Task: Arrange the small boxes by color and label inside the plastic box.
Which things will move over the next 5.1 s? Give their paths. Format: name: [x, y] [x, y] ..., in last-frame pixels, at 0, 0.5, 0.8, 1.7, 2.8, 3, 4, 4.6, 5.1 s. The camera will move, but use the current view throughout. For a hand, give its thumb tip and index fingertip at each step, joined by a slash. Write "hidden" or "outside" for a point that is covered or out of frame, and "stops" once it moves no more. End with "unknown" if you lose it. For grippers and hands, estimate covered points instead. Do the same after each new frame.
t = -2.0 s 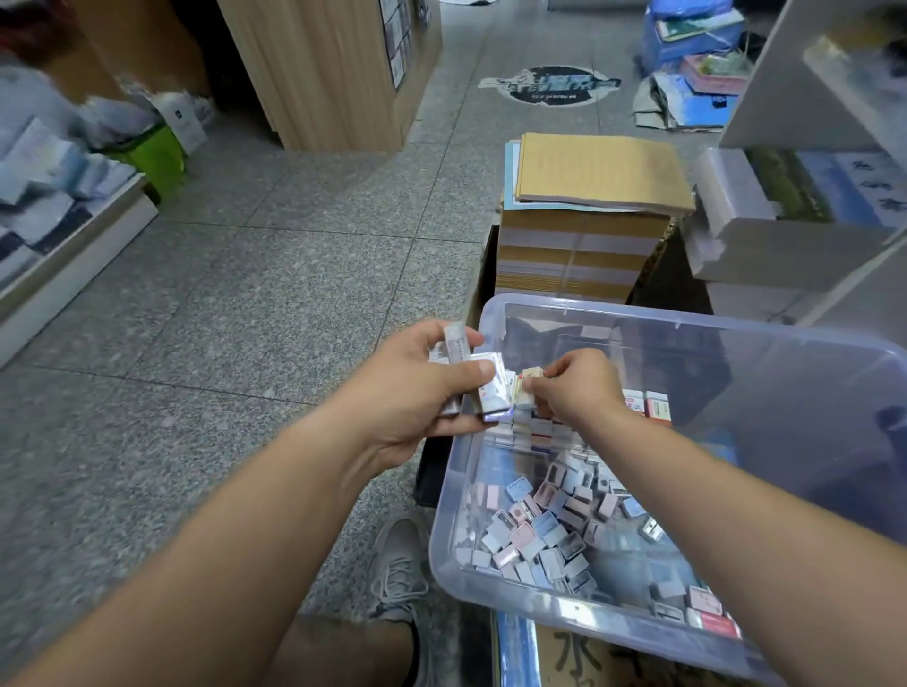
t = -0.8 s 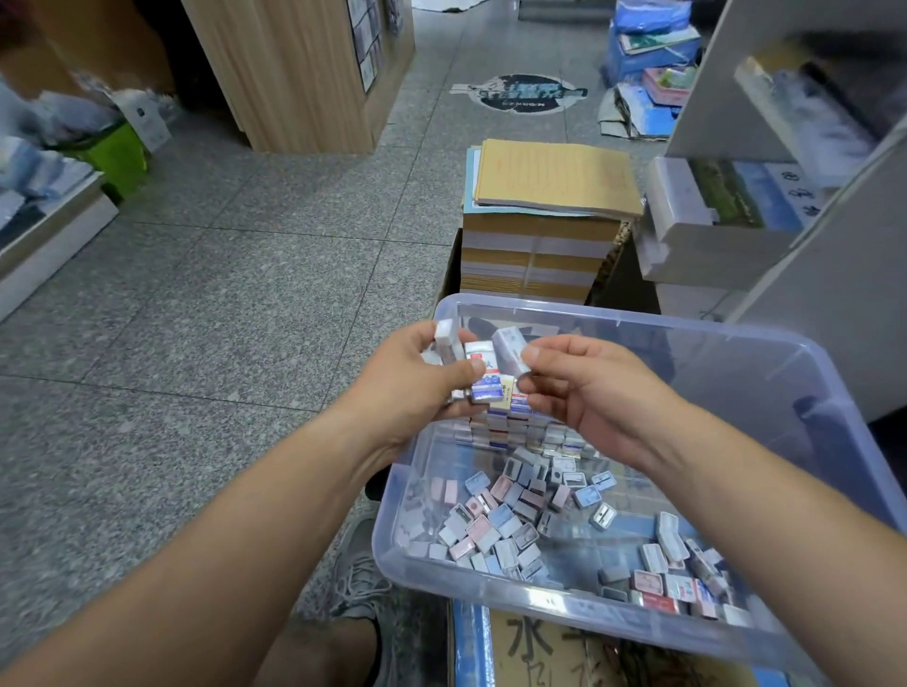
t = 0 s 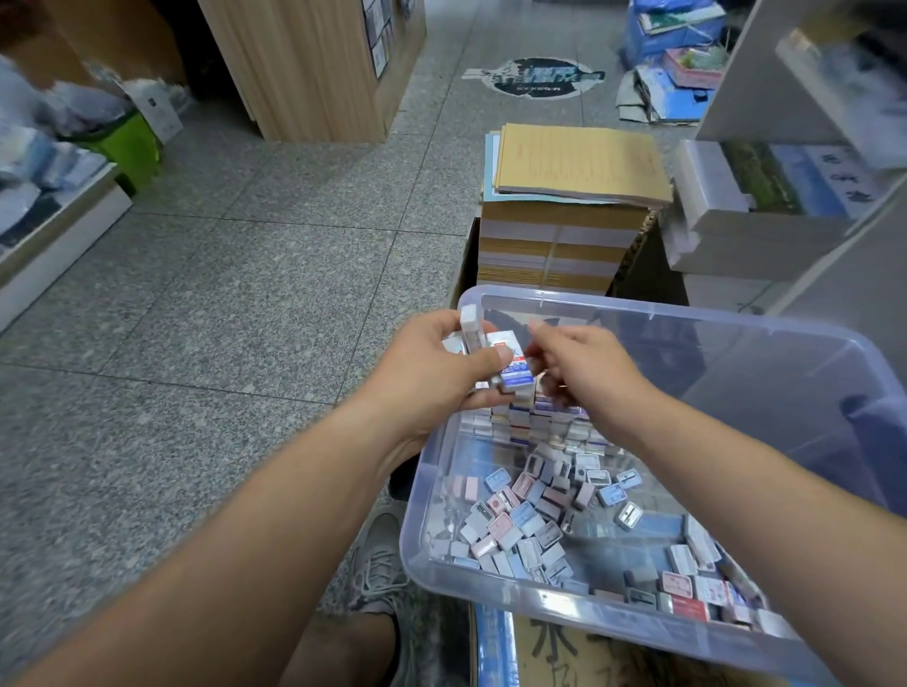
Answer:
small white box with blue and red label: [510, 360] [570, 380] [546, 382] [562, 385] stops
small white box: [472, 326] [496, 340] [500, 340] [598, 379] [571, 383] stops
small yellow box: hidden [525, 385] [524, 384] [534, 386] [577, 397] [619, 389] [586, 387] stops
small white box: hidden hidden hidden hidden hidden hidden [557, 403] [612, 394] [606, 391]
small white box: hidden hidden hidden [503, 377] [531, 391] [529, 391] [520, 389] [534, 388] [554, 399]
left hand: [506, 355]/[499, 339] [530, 373]/[521, 364] [534, 372]/[524, 364] [547, 399]/[546, 367] [569, 418]/[560, 385] [552, 412]/[551, 397] [551, 409]/[553, 383] [537, 418]/[567, 387] [559, 412]/[559, 385]
right hand: [530, 322]/[523, 360] [567, 375]/[573, 386] [540, 376]/[555, 387] [614, 366]/[612, 378] [582, 387]/[574, 405] [623, 392]/[627, 396] [586, 385]/[602, 401] [618, 391]/[618, 390] [608, 391]/[617, 403]

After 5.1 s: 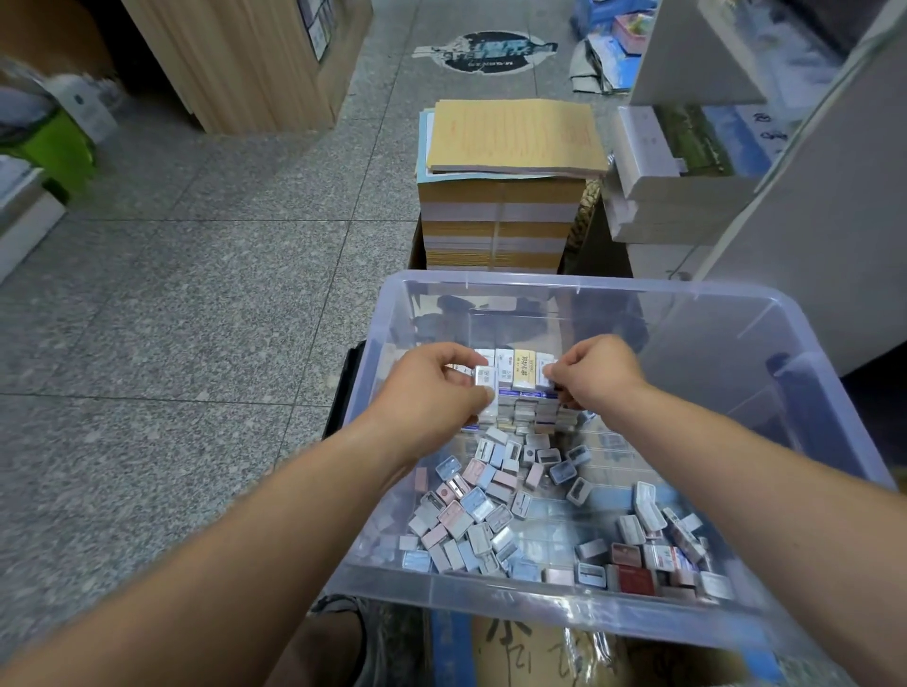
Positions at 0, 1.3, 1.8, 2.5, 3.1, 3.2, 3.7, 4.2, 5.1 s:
clear plastic storage bin: [592, 450] [592, 450] [592, 450] [606, 447] [629, 448] [626, 447] [628, 452] [617, 454] [619, 452]
small white box: [485, 382] [563, 372] stops
left hand: [486, 396]/[485, 368] [513, 317]/[507, 269] [507, 321]/[508, 270] [619, 454]/[631, 440] [598, 511]/[638, 507] [622, 512]/[648, 500] [613, 530]/[612, 518] [622, 564]/[639, 553] [643, 569]/[643, 557]
right hand: [547, 369]/[556, 381] [567, 371]/[577, 377] [567, 370]/[579, 384] [805, 416]/[860, 425] [816, 412]/[856, 448] [815, 413]/[850, 445] [815, 413]/[848, 446] [813, 410]/[843, 443] [810, 408]/[839, 442]

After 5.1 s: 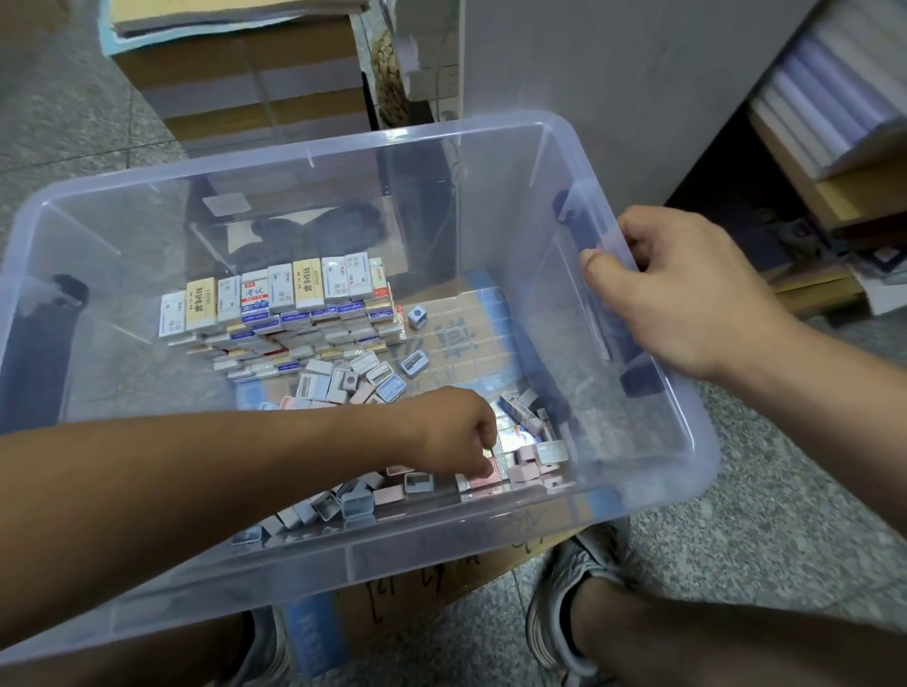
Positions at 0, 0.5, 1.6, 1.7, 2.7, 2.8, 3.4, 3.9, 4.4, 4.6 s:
clear plastic storage bin: [333, 365] [329, 364] [325, 361] [326, 361] [324, 361] [324, 357] [324, 358] [324, 358] [332, 364] [359, 352]
small red and white box: [483, 475] [496, 420] [508, 455] [513, 453] hidden hidden hidden hidden hidden hidden
small white box with blue and red label: hidden hidden hidden hidden hidden hidden hidden [525, 412] [495, 373] [445, 345]
left hand: [487, 460]/[490, 448] [490, 434]/[501, 397] [519, 458]/[525, 429] [522, 460]/[534, 427] [552, 413]/[538, 416] [549, 409]/[543, 391] [557, 434]/[550, 419] [560, 439]/[546, 420] [519, 404]/[516, 379] [480, 379]/[476, 351]

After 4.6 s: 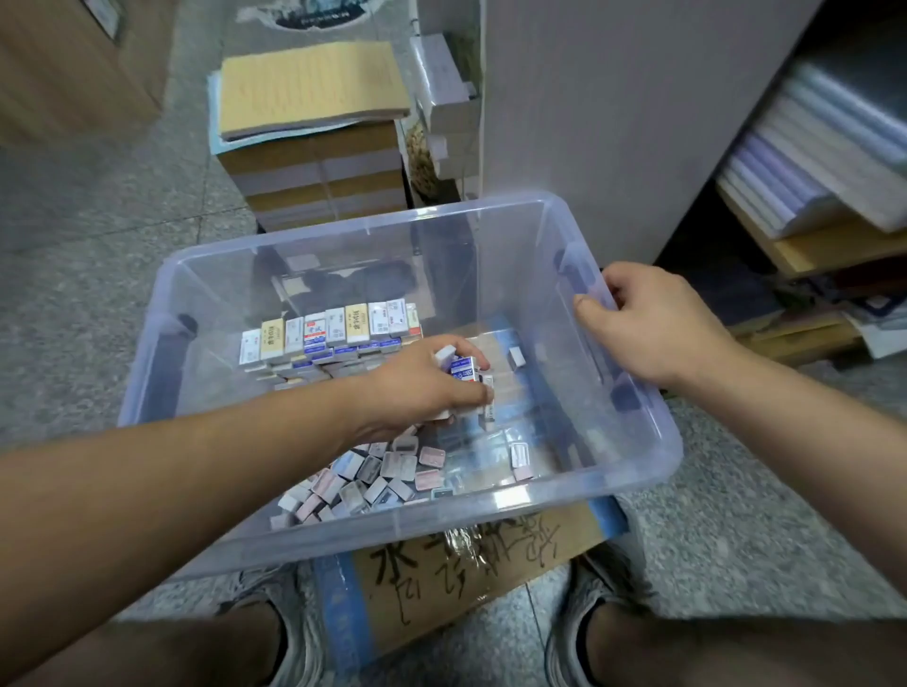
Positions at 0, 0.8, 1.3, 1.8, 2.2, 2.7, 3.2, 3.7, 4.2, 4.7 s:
clear plastic storage bin: [390, 380] [421, 376] stops
small red and white box: hidden hidden hidden [100, 369] [100, 365] [249, 327] [229, 330] stops
small white box with blue and red label: hidden [285, 379] [242, 336] [212, 341] stops
small white box with blue and red label: [463, 370] [237, 372] [78, 329] [97, 318] [122, 312] [92, 313] [134, 313] [194, 285] [288, 326] [250, 331]
small white box with blue and red label: hidden [168, 372] [23, 328] [34, 316] [51, 308] [12, 313] [56, 306] [77, 298] [117, 314] [144, 318]
small white box with blue and red label: hidden hidden hidden hidden hidden hidden hidden [77, 332] [100, 338] [124, 342]
left hand: [492, 398]/[488, 374] [284, 381]/[265, 357] [91, 332]/[84, 298] [118, 325]/[94, 298] [139, 316]/[120, 301] [95, 307]/[83, 301] [130, 305]/[135, 300] [135, 302]/[139, 293] [131, 326]/[154, 297] [140, 333]/[164, 294]
right hand: [582, 296]/[606, 321] [302, 419]/[304, 397] [246, 350]/[259, 343] [216, 310]/[242, 345] [105, 360]/[139, 358] [277, 337]/[286, 340] [242, 308]/[262, 329] [199, 304]/[211, 310] [288, 334]/[299, 348] [213, 280]/[209, 310]

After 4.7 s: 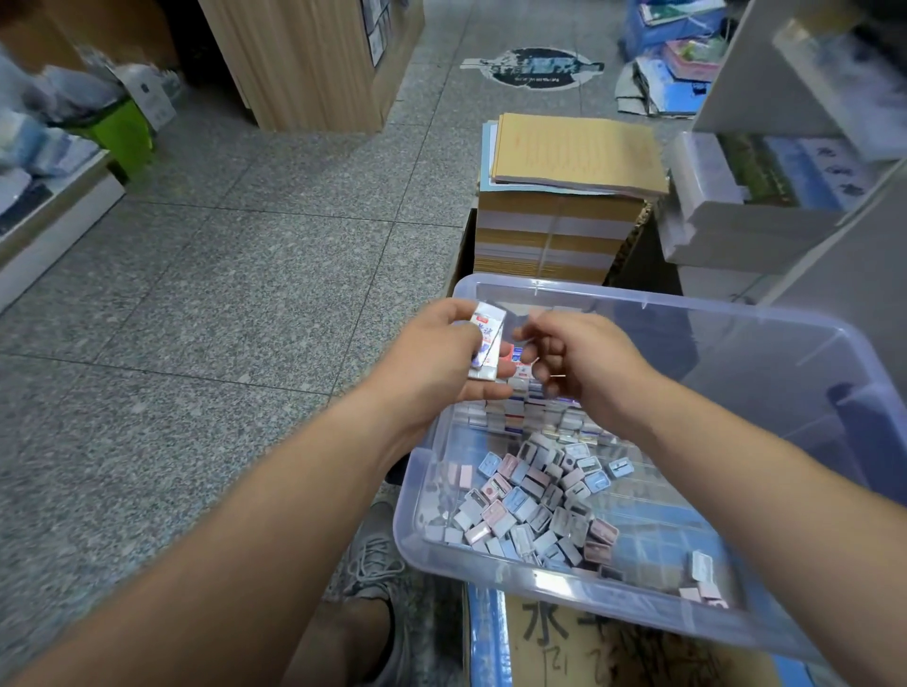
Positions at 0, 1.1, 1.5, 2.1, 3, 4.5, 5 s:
small white box with blue and red label: [486, 337] [543, 369] stops
small white box with blue and red label: [489, 357] [507, 351] [519, 342] [565, 370] stops
pile of small pastel boxes: [534, 503] [534, 503] [534, 503] [534, 503] [526, 514] [556, 527] [557, 527]
left hand: [471, 346]/[493, 318] [501, 346]/[505, 312] [512, 348]/[517, 321] [499, 364]/[461, 320] stops
right hand: [526, 316]/[512, 340] [538, 360]/[559, 377] [514, 347]/[514, 365] [558, 369]/[574, 383] [487, 540]/[460, 492] [610, 491]/[626, 455] [612, 491]/[624, 454]

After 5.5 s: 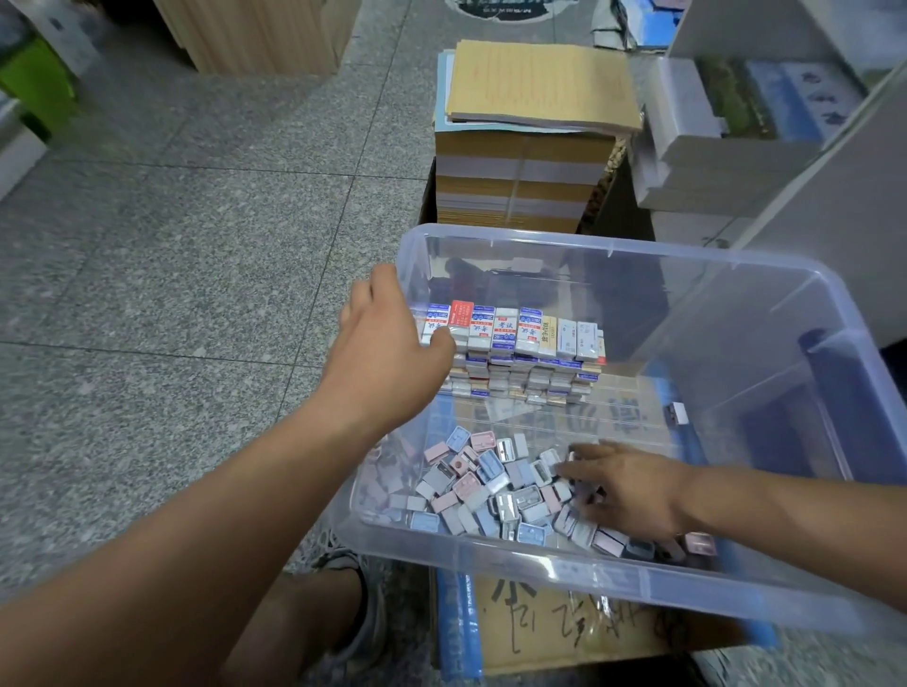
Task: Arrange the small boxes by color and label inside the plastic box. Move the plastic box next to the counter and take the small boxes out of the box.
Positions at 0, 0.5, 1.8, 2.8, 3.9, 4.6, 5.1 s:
clear plastic storage bin: [621, 418] [608, 420] [618, 421] [613, 416] [635, 392] hidden hidden
pile of small pastel boxes: [517, 493] [583, 504] [604, 525] [598, 495] [634, 467] hidden hidden
left hand: [442, 325]/[402, 275] [545, 374]/[548, 333] [701, 518]/[712, 493] [400, 358]/[404, 369] [382, 344]/[374, 355] unknown
right hand: [579, 502]/[553, 463] [810, 430]/[818, 374] [851, 411]/[870, 359] [837, 421]/[885, 425] outside unknown

